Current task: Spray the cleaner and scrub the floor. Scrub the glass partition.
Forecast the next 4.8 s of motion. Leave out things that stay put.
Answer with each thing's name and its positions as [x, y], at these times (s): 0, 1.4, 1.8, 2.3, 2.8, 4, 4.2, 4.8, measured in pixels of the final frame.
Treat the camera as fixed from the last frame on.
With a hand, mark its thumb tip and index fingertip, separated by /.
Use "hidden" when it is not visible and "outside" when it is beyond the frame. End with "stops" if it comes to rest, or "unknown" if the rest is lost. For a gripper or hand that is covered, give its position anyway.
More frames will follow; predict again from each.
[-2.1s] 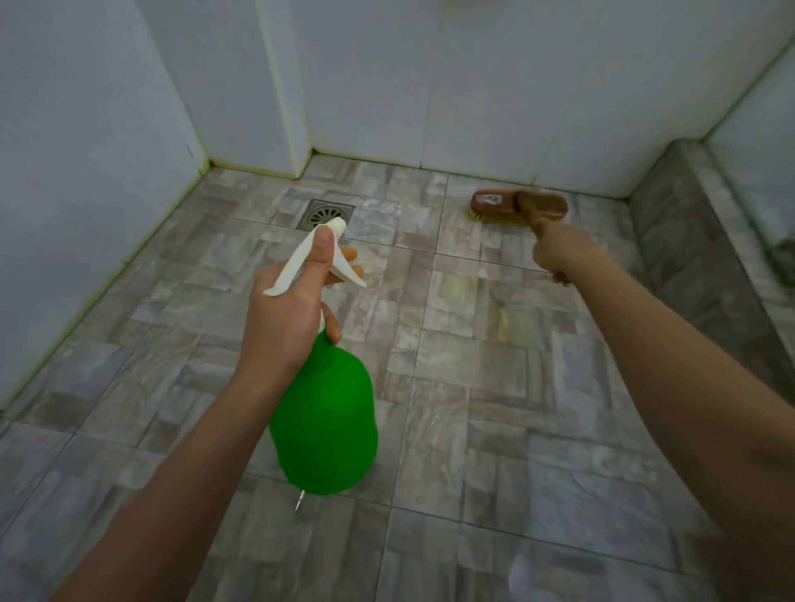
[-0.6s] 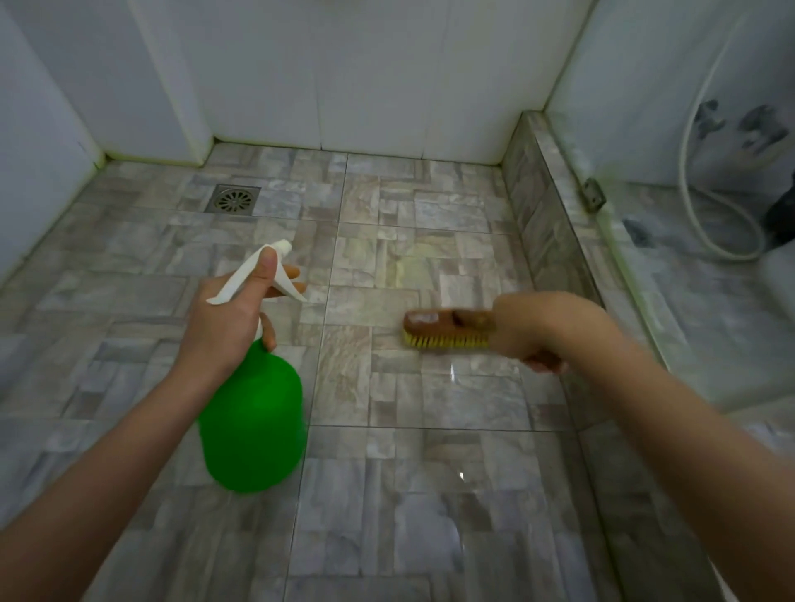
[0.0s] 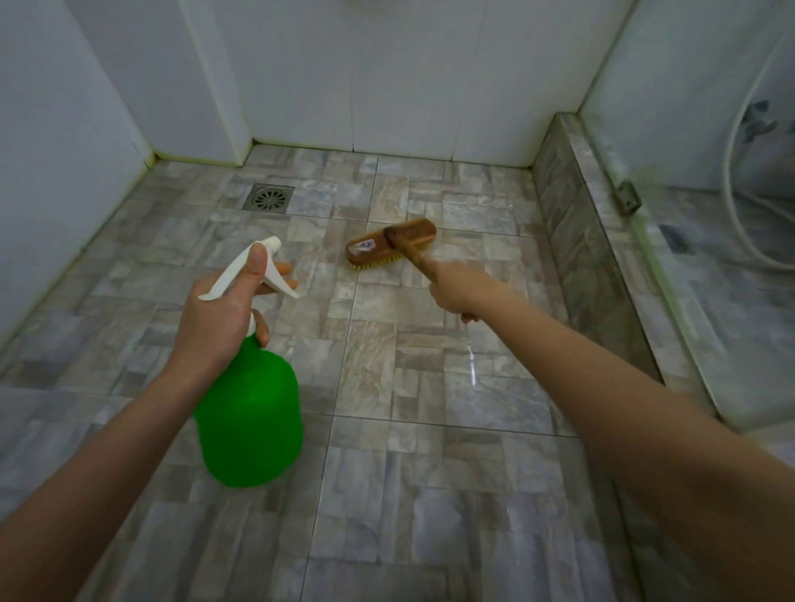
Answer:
green spray bottle: [248, 395] [125, 444] [108, 423] [1, 159] hidden hidden hidden hidden
wooden scrub brush with handle: [395, 242] [300, 316] [280, 267] [313, 107] hidden hidden hidden hidden
left hand: [266, 235]/[291, 247] [121, 264]/[166, 277] [92, 258]/[136, 266] outside/[51, 19] unknown
right hand: [441, 283]/[415, 256] [351, 333]/[328, 318] [327, 301]/[312, 290] [353, 138]/[351, 142] unknown

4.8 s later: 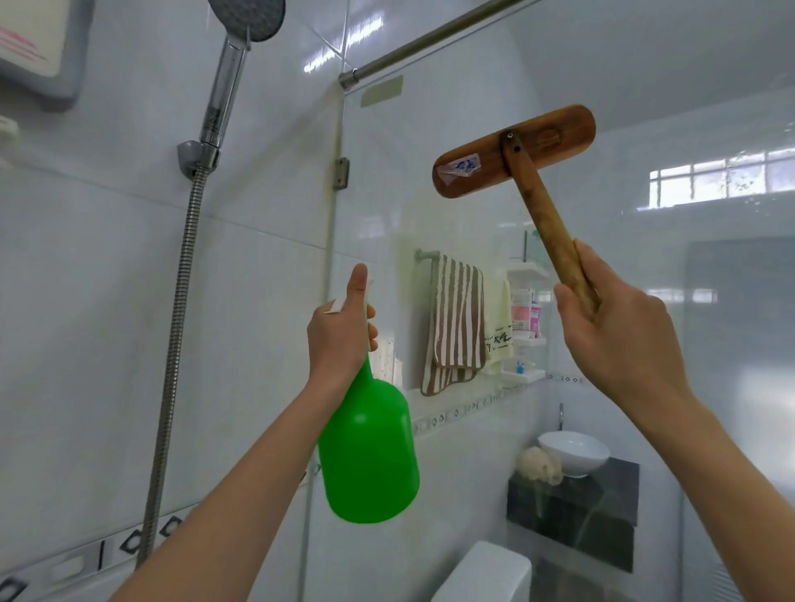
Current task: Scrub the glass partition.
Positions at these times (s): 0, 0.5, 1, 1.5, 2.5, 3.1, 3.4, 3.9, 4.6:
green spray bottle: [366, 428] [376, 432] [385, 439] [331, 426] [252, 420] [232, 473] [228, 492] [291, 506] [366, 502]
wooden scrub brush with handle: [515, 154] [514, 162] [481, 204] [438, 204] [382, 183] [386, 373] [407, 369] [467, 328] [572, 349]
left hand: [358, 263]/[379, 302] [375, 275]/[391, 317] [371, 282]/[398, 312] [324, 278]/[352, 307] [249, 278]/[280, 301] [238, 318]/[274, 340] [242, 331]/[277, 350] [303, 333]/[339, 354] [374, 311]/[411, 332]
right hand: [557, 286]/[575, 238] [554, 293]/[571, 244] [494, 319]/[506, 268] [458, 301]/[464, 253] [405, 272]/[409, 229] [377, 485]/[388, 441] [383, 491]/[400, 439] [451, 459]/[474, 413] [567, 525]/[595, 458]

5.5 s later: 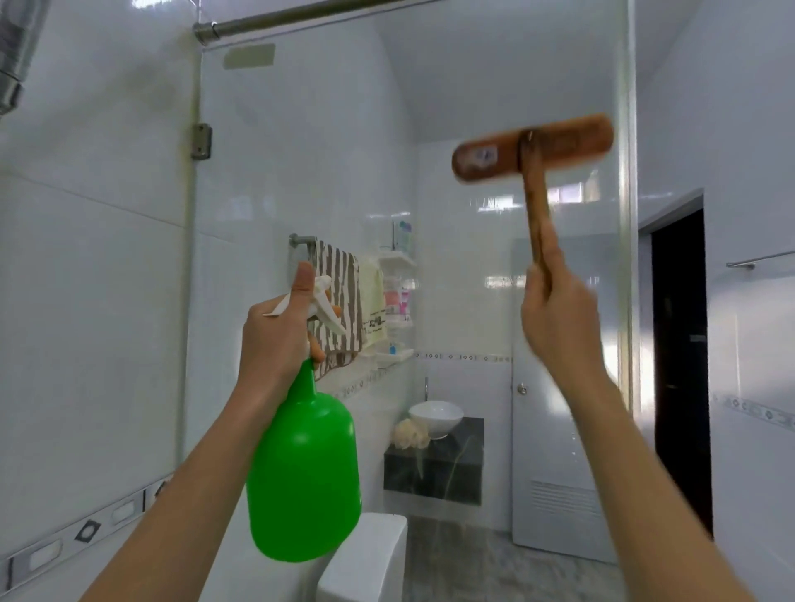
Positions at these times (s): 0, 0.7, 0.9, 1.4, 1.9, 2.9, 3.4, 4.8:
green spray bottle: [303, 449] [264, 413] [248, 412] [183, 412] [125, 441] outside outside outside
wooden scrub brush with handle: [532, 151] [478, 168] [450, 136] [352, 195] [251, 227] [258, 420] [305, 446] [474, 444]
left hand: [304, 257]/[337, 282] [263, 225]/[300, 257] [240, 226]/[278, 259] [166, 223]/[215, 261] [109, 247]/[163, 278] [63, 390]/[124, 408] [88, 460]/[149, 471] [314, 513]/[345, 518]
right hand: [533, 264]/[533, 230] [483, 276]/[498, 224] [463, 247]/[473, 200] [361, 294]/[373, 245] [284, 309]/[279, 265] [285, 541]/[287, 493] [329, 582]/[332, 539] outside/[515, 559]

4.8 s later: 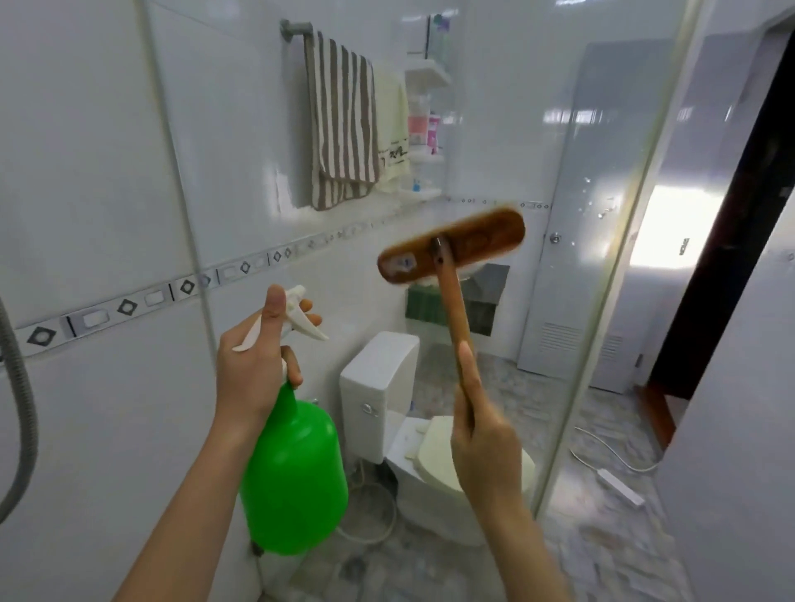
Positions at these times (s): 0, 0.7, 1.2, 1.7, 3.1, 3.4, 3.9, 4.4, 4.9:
green spray bottle: [293, 453] [371, 509] [374, 523] [338, 551] [292, 584] [217, 514] [153, 471] [126, 484] [140, 492]
wooden scrub brush with handle: [446, 249] [560, 192] [548, 102] [502, 268] [422, 377] [363, 323] [290, 301] [228, 300] [248, 310]
left hand: [269, 286]/[308, 299] [336, 303]/[371, 319] [356, 308]/[382, 329] [333, 360]/[349, 370] [277, 427]/[305, 428] [208, 374]/[240, 379] [141, 348]/[174, 353] [125, 365]/[156, 370] [140, 376]/[170, 381]
right hand: [452, 391]/[467, 346] [550, 342]/[577, 286] [532, 269]/[564, 207] [508, 414]/[518, 369] [440, 503]/[447, 456] [372, 442]/[383, 401] [293, 408]/[303, 371] [254, 396]/[254, 357] [277, 413]/[276, 373]

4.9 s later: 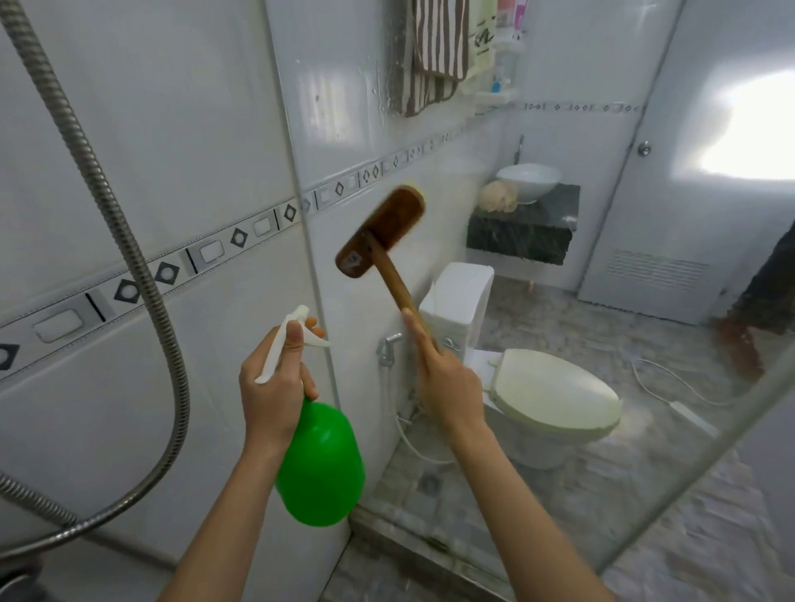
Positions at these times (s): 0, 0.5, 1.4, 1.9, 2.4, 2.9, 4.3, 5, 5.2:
green spray bottle: [319, 447] [378, 455] [472, 479] [489, 524] [518, 528] [472, 534] [466, 543] [430, 540] [423, 535]
wooden scrub brush with handle: [375, 237] [509, 295] [647, 371] [647, 377] [653, 330] [609, 482] [581, 501] [598, 505] [568, 529]
left hand: [294, 318]/[322, 322] [364, 329]/[387, 332] [469, 344]/[490, 352] [494, 407]/[505, 413] [510, 443]/[519, 439] [468, 467]/[479, 467] [464, 493]/[472, 476] [429, 482]/[440, 473] [417, 477]/[430, 470]
right hand: [416, 355]/[416, 310] [534, 427]/[540, 385] [638, 513]/[669, 476] [628, 506]/[649, 467] [619, 444]/[652, 419] [586, 517]/[613, 505] [564, 541]/[586, 522] [574, 539]/[602, 521] [551, 576]/[570, 551]

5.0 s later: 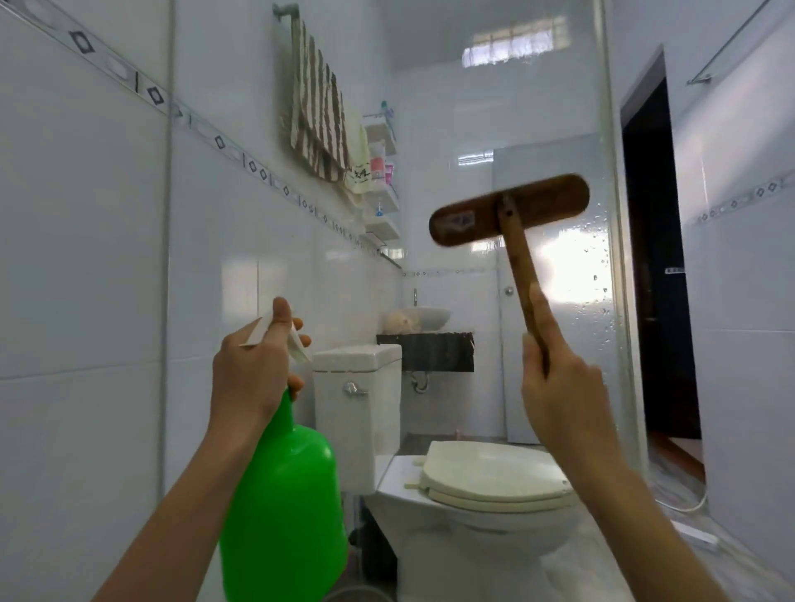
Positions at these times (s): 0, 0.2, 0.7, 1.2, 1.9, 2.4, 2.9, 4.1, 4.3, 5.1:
green spray bottle: [283, 494] [270, 498] [184, 489] [80, 498] [6, 546] outside outside outside outside outside
wooden scrub brush with handle: [509, 213] [504, 325] [359, 285] [236, 199] [255, 296] [255, 414] [258, 483] [481, 488] [460, 351] [564, 347]
left hand: [278, 293]/[304, 322] [259, 302]/[288, 333] [184, 282]/[217, 314] [71, 281]/[118, 313] outside/[64, 345] [10, 425]/[60, 444] [57, 463]/[100, 478] [245, 474]/[280, 489] [271, 472]/[305, 491] [338, 460]/[369, 475]
right hand: [521, 346]/[538, 288] [518, 453]/[531, 398] [383, 403]/[392, 342] [285, 279]/[281, 232] [296, 402]/[291, 346] [306, 532]/[295, 465] [330, 601]/[307, 522] outside/[522, 591] [489, 496]/[503, 435] [569, 490]/[591, 432]

